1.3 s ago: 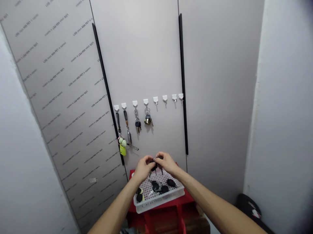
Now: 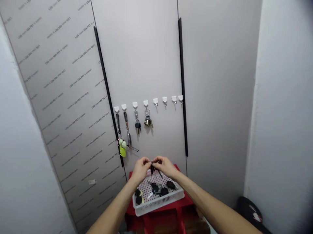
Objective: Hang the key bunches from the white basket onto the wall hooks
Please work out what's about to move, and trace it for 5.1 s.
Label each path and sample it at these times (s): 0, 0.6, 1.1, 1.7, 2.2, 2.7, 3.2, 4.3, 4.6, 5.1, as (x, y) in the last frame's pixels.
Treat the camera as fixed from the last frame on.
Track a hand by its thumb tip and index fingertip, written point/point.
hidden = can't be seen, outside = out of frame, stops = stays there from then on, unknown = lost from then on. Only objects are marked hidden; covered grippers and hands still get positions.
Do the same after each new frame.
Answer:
bunch of black-headed keys: (154, 168) (151, 167) (155, 138) (157, 113) stops
left hand: (150, 163)/(150, 165) (150, 158)/(149, 161) (154, 141)/(153, 137) (157, 119)/(156, 113) (158, 178)/(158, 170) (154, 192)/(156, 189) (154, 192)/(157, 189) (159, 197)/(160, 197) (157, 194)/(160, 197) (152, 183)/(153, 185)
right hand: (153, 164)/(152, 164) (152, 158)/(151, 164) (155, 131)/(153, 134) (158, 106)/(157, 109) (161, 171)/(158, 168) (162, 190)/(160, 191) (161, 179)/(161, 181) (160, 192)/(158, 187) (163, 184)/(159, 184) (160, 191)/(156, 192)

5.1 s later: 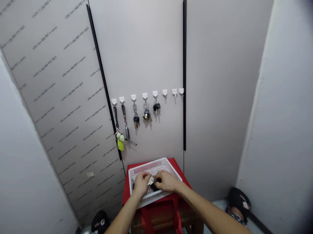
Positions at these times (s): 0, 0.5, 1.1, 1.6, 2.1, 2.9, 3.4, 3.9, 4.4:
bunch of black-headed keys: (155, 185) (152, 182) (149, 162) (155, 159) (153, 160) (168, 103) (167, 104) stops
right hand: (157, 184)/(154, 184) (156, 183)/(153, 180) (151, 162)/(151, 161) (155, 153)/(152, 157) (154, 157)/(153, 156) (169, 98)/(169, 100) unknown

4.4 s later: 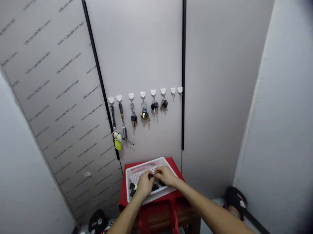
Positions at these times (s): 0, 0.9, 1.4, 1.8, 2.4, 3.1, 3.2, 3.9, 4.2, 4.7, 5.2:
black and silver keys on ring: (152, 177) (150, 175) (153, 167) (154, 170) (154, 171) (154, 170) (154, 169) (153, 154) (153, 156) (152, 152) (151, 144)
left hand: (153, 179)/(154, 177) (153, 179)/(155, 174) (153, 171)/(153, 167) (152, 173)/(154, 171) (151, 174)/(153, 172) (151, 172)/(153, 169) (151, 171)/(154, 168) (151, 157)/(153, 156) (151, 158)/(153, 156) (151, 153)/(154, 151) (149, 141)/(151, 140)
right hand: (156, 176)/(154, 178) (150, 168)/(150, 171) (154, 160)/(153, 163) (154, 163)/(154, 164) (154, 164)/(152, 165) (153, 162)/(153, 164) (154, 161)/(154, 162) (153, 148)/(153, 149) (152, 149)/(152, 150) (151, 145)/(152, 146) (153, 137)/(151, 137)

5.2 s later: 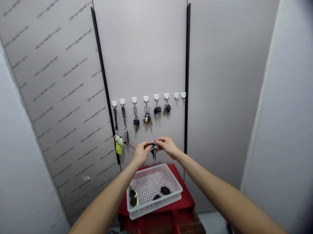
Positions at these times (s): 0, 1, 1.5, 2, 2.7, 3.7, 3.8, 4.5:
black and silver keys on ring: (154, 150) (177, 109) stops
key bunch with black fob: (165, 190) (165, 190) (165, 190) (160, 177) (163, 173) (186, 105) (186, 106) (186, 109)
left hand: (152, 147)/(154, 145) (169, 126)/(169, 123) (161, 193)/(162, 186) (155, 180)/(156, 181) (162, 163)/(161, 164) (162, 132)/(162, 129) (160, 134)/(160, 131) (141, 132)/(126, 109)
right hand: (156, 142)/(154, 142) (180, 103)/(178, 102) (164, 182)/(159, 179) (161, 181)/(158, 179) (162, 166)/(160, 167) (187, 98)/(186, 101) (187, 99)/(186, 102) (166, 131)/(164, 108)

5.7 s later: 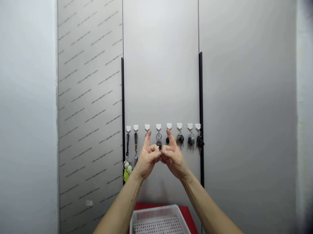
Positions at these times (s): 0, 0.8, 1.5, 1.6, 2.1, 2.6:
key bunch with green charms and strap: (128, 168) (129, 152) (142, 154) (138, 156) (155, 218) (164, 227)
car key fob with leather strap: (136, 156) (137, 147) (152, 142) (151, 143) (171, 227) hidden
key bunch with brass padlock: (159, 144) (160, 138) (147, 128) (146, 128) (162, 209) hidden
left hand: (160, 152)/(149, 133) (134, 134)/(133, 134) (151, 130)/(148, 130) (152, 130)/(150, 131) (171, 211)/(171, 211) (175, 152)/(167, 145)
right hand: (164, 150)/(167, 131) (162, 132)/(161, 134) (149, 123)/(147, 126) (150, 123)/(148, 126) (166, 200)/(163, 201) (193, 151)/(196, 144)

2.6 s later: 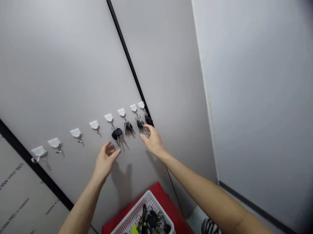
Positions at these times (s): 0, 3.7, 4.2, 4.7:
key bunch with black fob: (149, 120) (138, 208) hidden hidden
white plastic basket: (146, 220) (146, 220) outside outside
right hand: (141, 136)/(143, 128) (136, 202)/(133, 204) (155, 203)/(149, 197) (160, 207)/(154, 204)

